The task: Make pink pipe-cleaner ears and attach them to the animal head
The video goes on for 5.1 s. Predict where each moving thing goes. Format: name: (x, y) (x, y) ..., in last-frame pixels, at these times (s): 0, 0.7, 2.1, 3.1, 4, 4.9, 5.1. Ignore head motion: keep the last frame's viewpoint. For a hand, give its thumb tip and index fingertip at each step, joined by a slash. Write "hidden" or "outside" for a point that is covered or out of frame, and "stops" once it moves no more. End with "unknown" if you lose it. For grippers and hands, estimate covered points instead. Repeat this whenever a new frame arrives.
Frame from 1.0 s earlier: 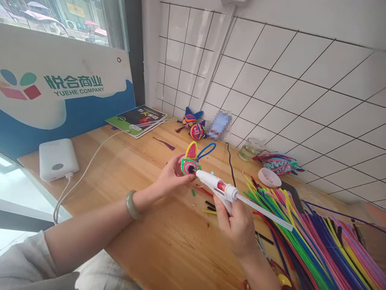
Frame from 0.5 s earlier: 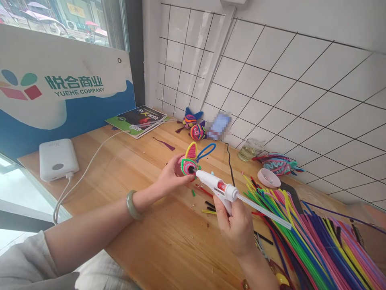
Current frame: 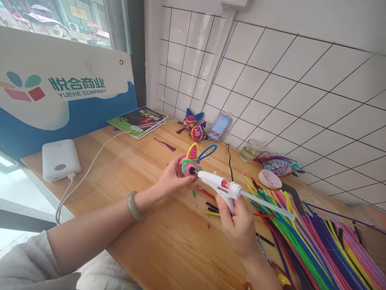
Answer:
colorful pipe-cleaner animal head: (189, 166) (188, 164) (196, 176) (200, 183) stops
white hot glue gun: (222, 187) (239, 181) (231, 185) stops
left hand: (196, 177)/(190, 157) (193, 171)/(190, 157) (201, 188)/(197, 166) (206, 200)/(203, 171) (206, 201)/(204, 173) stops
right hand: (220, 200)/(222, 185) (245, 185)/(239, 190) (211, 197)/(206, 195) (210, 195)/(206, 195) (211, 196)/(207, 199) stops

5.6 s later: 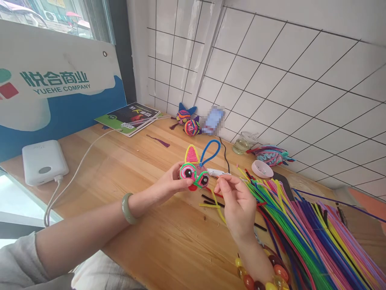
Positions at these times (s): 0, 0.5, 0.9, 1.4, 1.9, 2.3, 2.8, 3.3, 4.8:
colorful pipe-cleaner animal head: (194, 173) (193, 172) (194, 177) (194, 178) (194, 176) (195, 178) (190, 185) (187, 185) (191, 182)
left hand: (195, 180)/(196, 165) (193, 179)/(194, 165) (199, 193)/(195, 167) (199, 194)/(194, 167) (195, 184)/(194, 165) (196, 192)/(199, 166) (188, 170)/(191, 174) (188, 174)/(188, 174) (187, 167)/(194, 173)
right hand: (223, 182)/(221, 180) (214, 184)/(213, 177) (202, 194)/(198, 191) (204, 192)/(200, 193) (218, 180)/(219, 173) (202, 190)/(205, 171) (196, 194)/(197, 176) (193, 195)/(196, 178) (196, 192)/(199, 174)

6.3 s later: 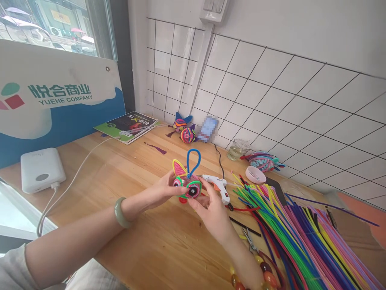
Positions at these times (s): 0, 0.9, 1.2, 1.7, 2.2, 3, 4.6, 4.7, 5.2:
colorful pipe-cleaner animal head: (188, 185) (181, 180) (182, 181) (178, 173) (176, 169) (175, 170) (169, 165) stops
pink pipe cleaner: hidden hidden hidden hidden hidden hidden (316, 180) (316, 180) (231, 192)
left hand: (188, 189)/(192, 173) (182, 176)/(188, 171) (185, 179)/(189, 170) (181, 172)/(182, 164) (180, 168)/(181, 161) (179, 170)/(179, 162) (174, 162)/(172, 157) (173, 162)/(172, 156) (176, 168)/(171, 155)
right hand: (191, 198)/(197, 177) (250, 178)/(252, 166) (287, 177)/(286, 177) (280, 186)/(276, 189) (277, 203)/(273, 202) (271, 202)/(269, 204) unknown

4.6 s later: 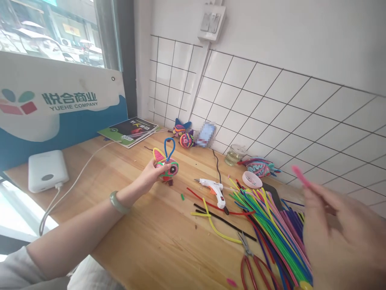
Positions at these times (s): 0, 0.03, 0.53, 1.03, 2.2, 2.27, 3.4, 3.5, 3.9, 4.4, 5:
colorful pipe-cleaner animal head: (167, 168) (167, 168) (168, 169) (167, 168) (164, 164) (164, 164) (162, 159) stops
pink pipe cleaner: (296, 181) (296, 181) (224, 194) (217, 197) (211, 199) (211, 199) (208, 201) stops

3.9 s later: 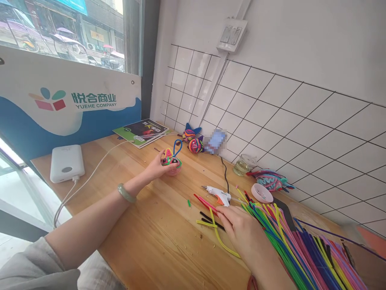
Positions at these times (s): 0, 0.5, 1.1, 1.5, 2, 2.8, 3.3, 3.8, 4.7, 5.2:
pink pipe cleaner: (216, 210) (215, 209) (215, 209) (209, 207) (206, 206) (204, 202) (203, 203) (202, 202) (209, 215) (212, 220)
left hand: (176, 165)/(166, 150) (173, 163)/(168, 152) (176, 166)/(166, 149) (192, 194)/(197, 195) (193, 198)/(193, 204) (198, 203)/(193, 211) (201, 209)/(197, 215) (202, 207)/(198, 215) (199, 200)/(197, 206) (175, 161)/(170, 156)
right hand: (222, 214)/(216, 213) (222, 212)/(215, 213) (221, 212)/(214, 211) (217, 211)/(211, 210) (212, 209)/(208, 210) (211, 206)/(207, 207) (210, 204)/(206, 204) (209, 202)/(205, 202) (209, 204)/(204, 201) (211, 201)/(209, 199)

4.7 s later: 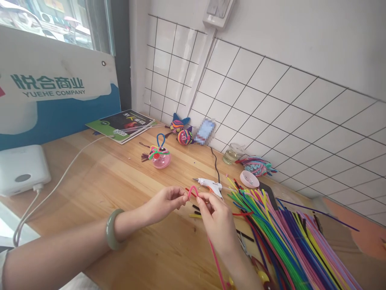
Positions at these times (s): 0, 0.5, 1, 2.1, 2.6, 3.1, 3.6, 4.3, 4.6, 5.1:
colorful pipe-cleaner animal head: (160, 157) (158, 157) (162, 157) (181, 174) (181, 174) (170, 167) (174, 164) stops
pink pipe cleaner: (202, 211) (206, 217) (206, 219) (222, 220) (222, 222) (223, 227) (199, 197) (236, 224) (239, 219) (239, 218)
left hand: (191, 197)/(189, 203) (163, 157)/(157, 152) (171, 166)/(155, 144) (182, 187)/(176, 156) (182, 188)/(178, 158) (173, 178)/(169, 153) (188, 196)/(192, 187) (188, 205)/(192, 209) (190, 214)/(191, 219) (188, 213)/(191, 218)
right hand: (202, 200)/(197, 197) (204, 197)/(201, 194) (203, 199)/(200, 197) (220, 191)/(216, 188) (219, 191)/(215, 187) (219, 193)/(213, 190) (206, 200)/(199, 197) (200, 206)/(191, 203) (198, 210)/(193, 213) (199, 210)/(193, 211)

